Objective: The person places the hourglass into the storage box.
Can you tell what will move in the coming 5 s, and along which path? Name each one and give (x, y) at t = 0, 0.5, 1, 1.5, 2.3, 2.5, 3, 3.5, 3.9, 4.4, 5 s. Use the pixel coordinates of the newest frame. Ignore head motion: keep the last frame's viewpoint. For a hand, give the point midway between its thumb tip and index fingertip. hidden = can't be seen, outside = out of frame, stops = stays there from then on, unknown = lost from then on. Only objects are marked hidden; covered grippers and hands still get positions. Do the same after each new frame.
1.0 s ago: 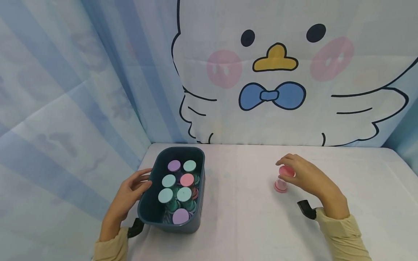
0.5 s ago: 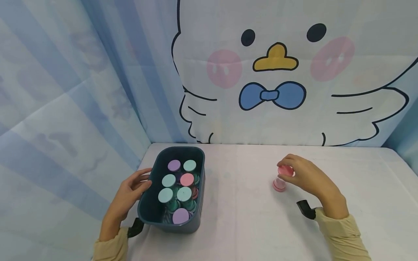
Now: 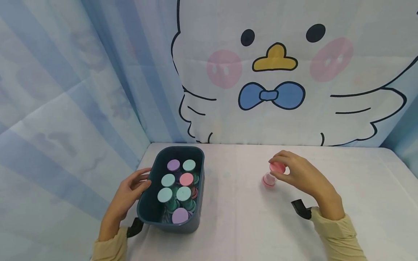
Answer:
pink hourglass: (273, 175) (264, 173) (251, 172) (242, 172) (221, 174) (216, 176) (210, 177) (198, 181) (184, 188) (167, 197) (160, 205)
right hand: (271, 169) (263, 168) (252, 168) (244, 169) (222, 171) (217, 172) (209, 174) (197, 177) (182, 185) (166, 193) (158, 201)

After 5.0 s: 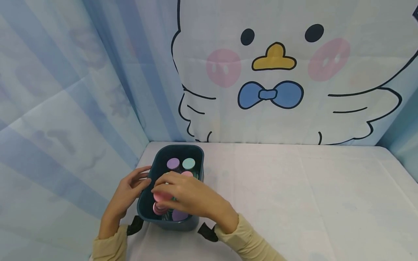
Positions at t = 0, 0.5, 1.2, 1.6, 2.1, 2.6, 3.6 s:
pink hourglass: (161, 202) (159, 207) (159, 211) (160, 211) (162, 210) (165, 210) (167, 210)
right hand: (159, 199) (155, 205) (156, 210) (158, 211) (159, 208) (163, 204) (197, 179)

